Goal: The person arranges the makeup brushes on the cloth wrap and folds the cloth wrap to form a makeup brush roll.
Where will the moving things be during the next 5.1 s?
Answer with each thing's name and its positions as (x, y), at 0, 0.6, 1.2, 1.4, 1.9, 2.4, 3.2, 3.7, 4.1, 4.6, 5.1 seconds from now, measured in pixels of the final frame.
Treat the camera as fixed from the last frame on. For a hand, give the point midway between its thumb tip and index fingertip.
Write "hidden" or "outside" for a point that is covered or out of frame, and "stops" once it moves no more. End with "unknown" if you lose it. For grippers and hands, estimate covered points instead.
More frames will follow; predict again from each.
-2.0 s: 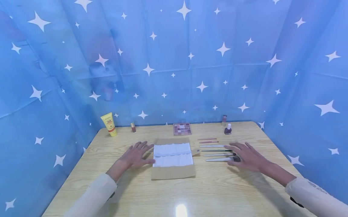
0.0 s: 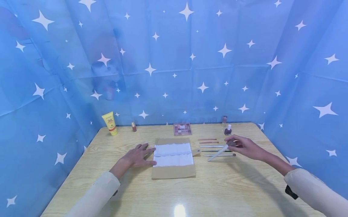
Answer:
large white powder brush: (222, 151) (214, 143) (193, 139) (186, 141) (172, 139) (165, 138) (159, 140) (158, 145) (158, 150) (158, 155) (158, 158)
right hand: (231, 146) (221, 131) (198, 125) (190, 124) (176, 124) (169, 125) (162, 131) (161, 135) (161, 140) (161, 147) (162, 151)

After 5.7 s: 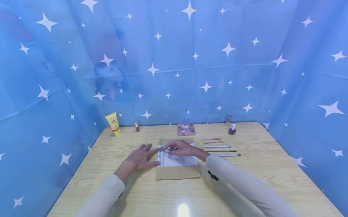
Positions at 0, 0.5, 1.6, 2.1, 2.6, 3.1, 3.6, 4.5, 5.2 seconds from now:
slim white brush with brown tip: (225, 156) (225, 156) (225, 156) (225, 156) (225, 156) (224, 155) (224, 155) (223, 143) (205, 141)
right hand: (170, 151) (184, 146) (219, 145) (233, 148) (240, 154) (240, 157) (240, 151) (234, 133) (212, 128)

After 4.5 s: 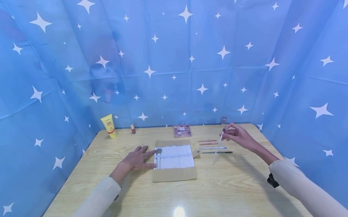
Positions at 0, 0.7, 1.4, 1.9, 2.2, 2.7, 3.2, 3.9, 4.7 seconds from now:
slim white brush with brown tip: (219, 144) (202, 142) (186, 140) (176, 139) (171, 139) (166, 140) (166, 142) (166, 152) (167, 158)
right hand: (230, 134) (208, 129) (190, 128) (180, 130) (174, 130) (169, 131) (169, 135) (170, 142) (170, 150)

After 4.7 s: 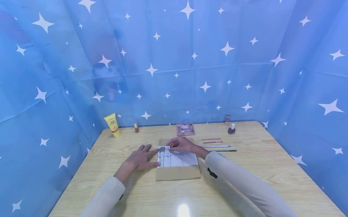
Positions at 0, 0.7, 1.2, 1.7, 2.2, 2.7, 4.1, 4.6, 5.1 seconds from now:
right hand: (173, 149) (175, 151) (175, 152) (182, 150) (193, 146) (203, 144) (236, 149) stops

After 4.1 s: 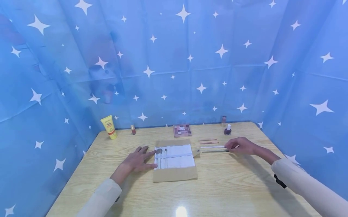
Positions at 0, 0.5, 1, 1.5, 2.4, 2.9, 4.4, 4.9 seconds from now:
thin dark makeup brush: (217, 151) (217, 152) (218, 153) (217, 149) (204, 138) (193, 137) (175, 143) (173, 143)
right hand: (232, 149) (232, 152) (232, 151) (231, 142) (215, 128) (202, 126) (178, 130) (176, 132)

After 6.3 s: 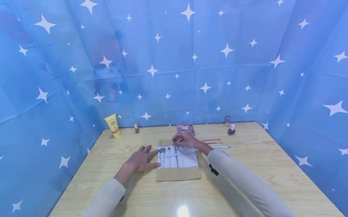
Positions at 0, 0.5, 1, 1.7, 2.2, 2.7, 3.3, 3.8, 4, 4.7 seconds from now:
right hand: (178, 143) (179, 149) (180, 152) (186, 151) (196, 147) (207, 144) (222, 142) (229, 144) (230, 146) (231, 147)

